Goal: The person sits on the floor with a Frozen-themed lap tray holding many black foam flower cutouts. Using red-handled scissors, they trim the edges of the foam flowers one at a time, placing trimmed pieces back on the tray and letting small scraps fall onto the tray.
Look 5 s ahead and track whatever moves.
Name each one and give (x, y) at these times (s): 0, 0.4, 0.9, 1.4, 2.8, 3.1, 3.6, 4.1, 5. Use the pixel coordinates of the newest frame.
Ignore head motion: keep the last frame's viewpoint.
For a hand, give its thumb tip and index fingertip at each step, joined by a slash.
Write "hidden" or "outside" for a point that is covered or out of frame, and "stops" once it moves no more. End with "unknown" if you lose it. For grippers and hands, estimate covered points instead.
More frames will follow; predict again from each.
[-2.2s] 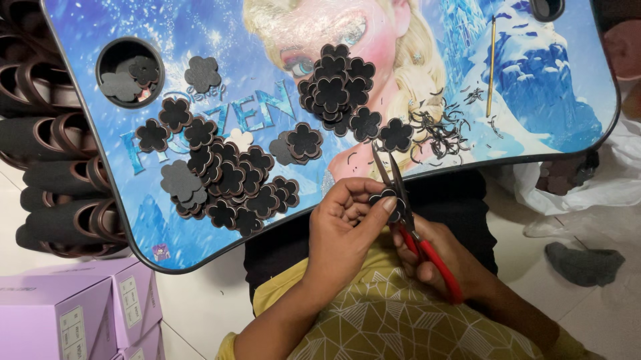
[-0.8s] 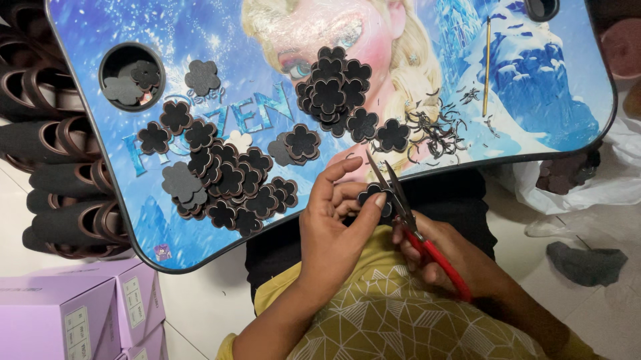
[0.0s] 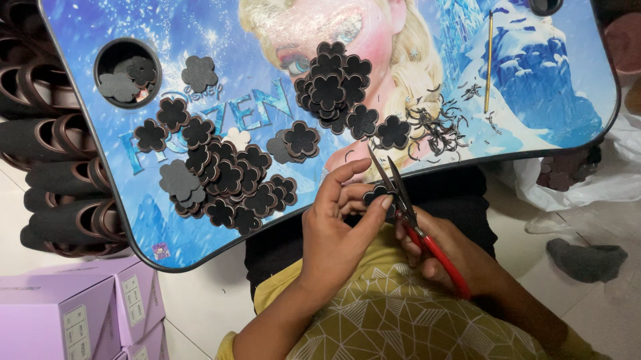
red-handled scissors: (413, 228) (399, 226) (398, 226) (427, 202) (406, 185) (402, 195) (401, 202) (401, 206) (403, 208)
black foam flower cutout: (380, 200) (370, 206) (366, 202) (327, 140) (341, 114) (361, 142) (366, 164) (368, 172) (363, 172)
left hand: (385, 203)/(366, 162) (375, 204)/(359, 172) (370, 201)/(353, 170) (336, 153)/(298, 110) (351, 132)/(343, 102) (362, 150)/(364, 136) (365, 169)/(364, 158) (367, 175)/(364, 165) (365, 177)/(363, 167)
right hand: (430, 265)/(399, 239) (411, 256)/(393, 239) (411, 256)/(400, 241) (451, 241)/(407, 226) (433, 220)/(386, 211) (427, 236)/(380, 211) (419, 246)/(386, 220) (421, 246)/(386, 224) (420, 251)/(397, 230)

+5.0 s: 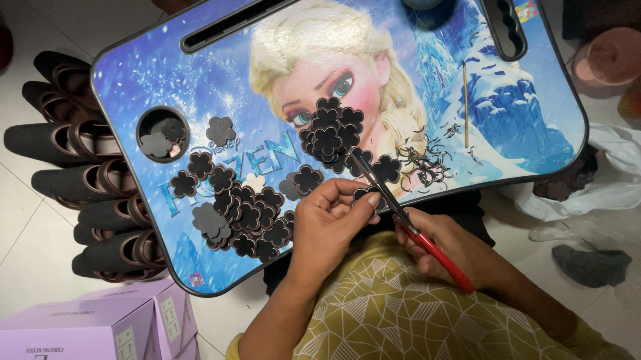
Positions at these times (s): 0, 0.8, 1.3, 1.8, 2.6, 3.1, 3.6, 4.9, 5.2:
red-handled scissors: (409, 226) (421, 217) (398, 216) (404, 207) (406, 218) (406, 219) (408, 221) (418, 225) (417, 225)
black foam flower cutout: (368, 200) (330, 149) stops
black foam flower cutout: hidden hidden hidden (290, 174) (357, 182) (360, 184) (371, 189) (388, 201) (386, 203)
left hand: (372, 200)/(370, 191) (284, 168)/(267, 147) (322, 187)/(306, 163) (292, 181)/(282, 173) (356, 187)/(346, 171) (360, 188)/(347, 173) (371, 193)/(368, 177) (393, 201)/(386, 191) (392, 204)/(386, 192)
right hand: (424, 266)/(406, 245) (430, 251)/(421, 239) (406, 240)/(406, 245) (416, 225)/(407, 239) (424, 254)/(394, 237) (421, 254)/(392, 236) (419, 256)/(392, 234) (434, 258)/(399, 235) (433, 260)/(405, 240)

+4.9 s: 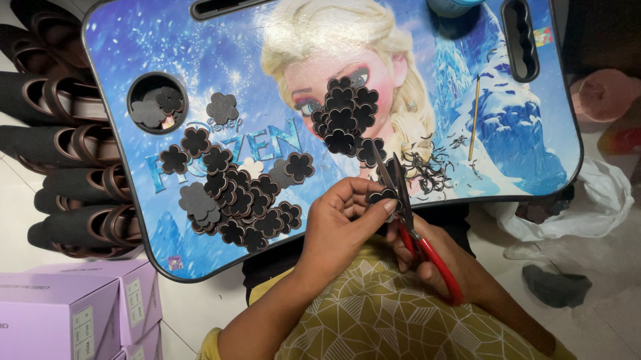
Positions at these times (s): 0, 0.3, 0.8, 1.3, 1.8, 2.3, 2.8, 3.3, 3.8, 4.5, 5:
black foam flower cutout: (384, 203) (382, 205) (379, 203) (381, 206) (385, 205) (378, 205) (371, 206) (365, 203) (358, 203) (370, 193) (371, 193)
left hand: (389, 204)/(383, 193) (388, 207)/(382, 194) (385, 206)/(379, 193) (387, 209)/(380, 194) (388, 207)/(383, 192) (383, 208)/(380, 192) (374, 209)/(370, 195) (367, 204)/(366, 195) (363, 203)/(362, 194) (374, 199)/(361, 164) (376, 200)/(362, 165)
right hand: (427, 266)/(389, 238) (426, 268)/(394, 244) (428, 272)/(392, 244) (427, 267)/(396, 250) (430, 265)/(395, 248) (427, 265)/(401, 252) (427, 270)/(406, 258) (428, 268)/(411, 263) (427, 272)/(415, 263) (422, 270)/(392, 245) (426, 272)/(396, 247)

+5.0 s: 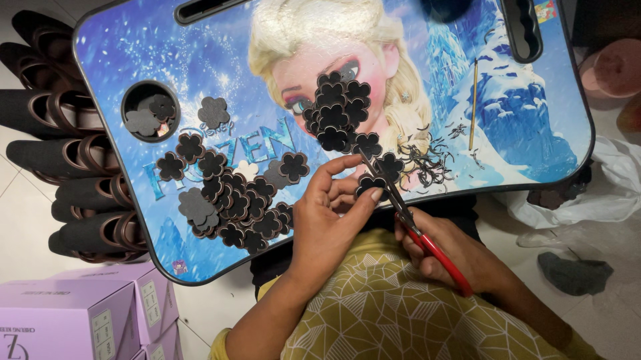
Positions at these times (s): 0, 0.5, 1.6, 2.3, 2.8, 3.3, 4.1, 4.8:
red-handled scissors: (412, 227) (413, 229) (413, 230) (414, 225) (417, 227) (417, 228) (419, 231) (394, 223)
black foam flower cutout: (372, 188) (370, 188) (375, 197) (383, 191) (389, 203) (391, 201) (385, 200) (303, 165)
left hand: (376, 194)/(361, 160) (375, 194)/(358, 158) (377, 198)/(372, 188) (387, 193)/(379, 183) (393, 203)/(384, 190) (395, 203)/(388, 190) (389, 200)/(383, 187) (305, 173)/(291, 148)
right hand: (429, 267)/(402, 240) (427, 266)/(412, 244) (428, 271)/(403, 243) (430, 262)/(400, 240) (439, 269)/(401, 239) (435, 262)/(404, 244) (431, 267)/(401, 240) (402, 248)/(384, 242)

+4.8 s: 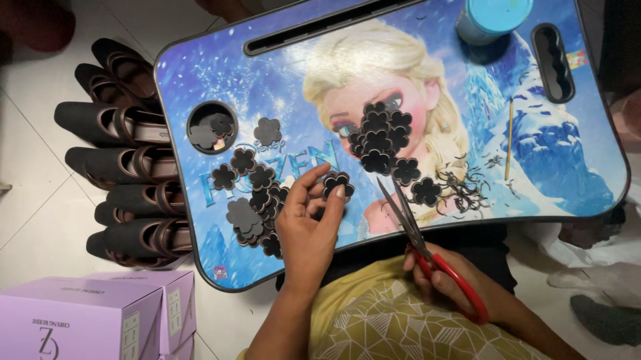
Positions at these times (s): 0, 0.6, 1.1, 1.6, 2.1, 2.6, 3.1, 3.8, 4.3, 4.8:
red-handled scissors: (422, 250) (425, 196) (445, 191) (404, 209) (403, 260) (402, 263) (400, 257) (405, 260) (408, 263) (412, 264)
black foam flower cutout: (339, 186) (342, 237) (361, 242) (330, 216) (368, 228) (365, 235) (375, 238) (377, 237) (372, 239) (370, 237)
left hand: (340, 193)/(328, 170) (341, 240)/(337, 218) (357, 249)/(361, 227) (329, 219)/(321, 201) (370, 230)/(367, 212) (368, 237)/(359, 223) (380, 238)/(374, 223) (381, 239)/(374, 222) (376, 241)/(371, 226) (373, 239)/(368, 222)
right hand: (430, 275)/(409, 269) (455, 212)/(420, 223) (462, 218)/(425, 223) (431, 226)/(387, 234) (418, 298)/(384, 263) (412, 302)/(384, 264) (414, 297)/(386, 268) (416, 299)/(393, 269) (417, 301)/(409, 279) (430, 303)/(416, 283)

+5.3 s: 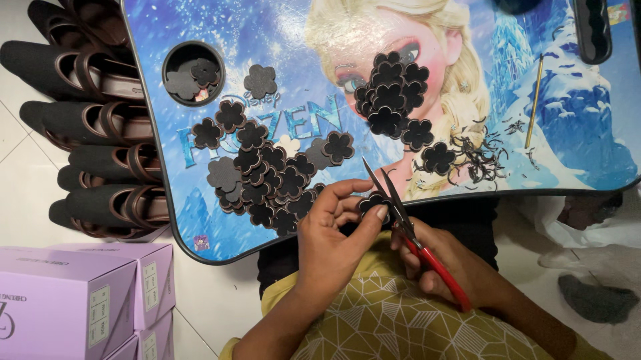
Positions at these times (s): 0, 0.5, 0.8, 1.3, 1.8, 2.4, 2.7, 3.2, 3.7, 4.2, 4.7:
black foam flower cutout: (376, 208) (376, 208) (374, 205) (368, 203) (368, 201) (375, 207) (377, 209) (383, 212) (390, 216) (393, 219) (396, 217)
left hand: (380, 211)/(369, 186) (381, 213)/(369, 182) (378, 211)/(365, 180) (370, 208)/(356, 180) (366, 207)/(354, 182) (377, 211)/(363, 185) (380, 213)/(366, 187) (387, 213)/(377, 193) (393, 218)/(384, 202) (397, 220)/(389, 207) (400, 218)/(390, 204)
right hand: (427, 277)/(396, 249) (438, 282)/(406, 257) (435, 281)/(414, 259) (434, 285)/(418, 263) (430, 287)/(426, 264) (435, 283)/(402, 258) (432, 283)/(408, 256) (442, 276)/(406, 255) (442, 280)/(399, 249) (440, 281)/(406, 255) (437, 279)/(404, 253)

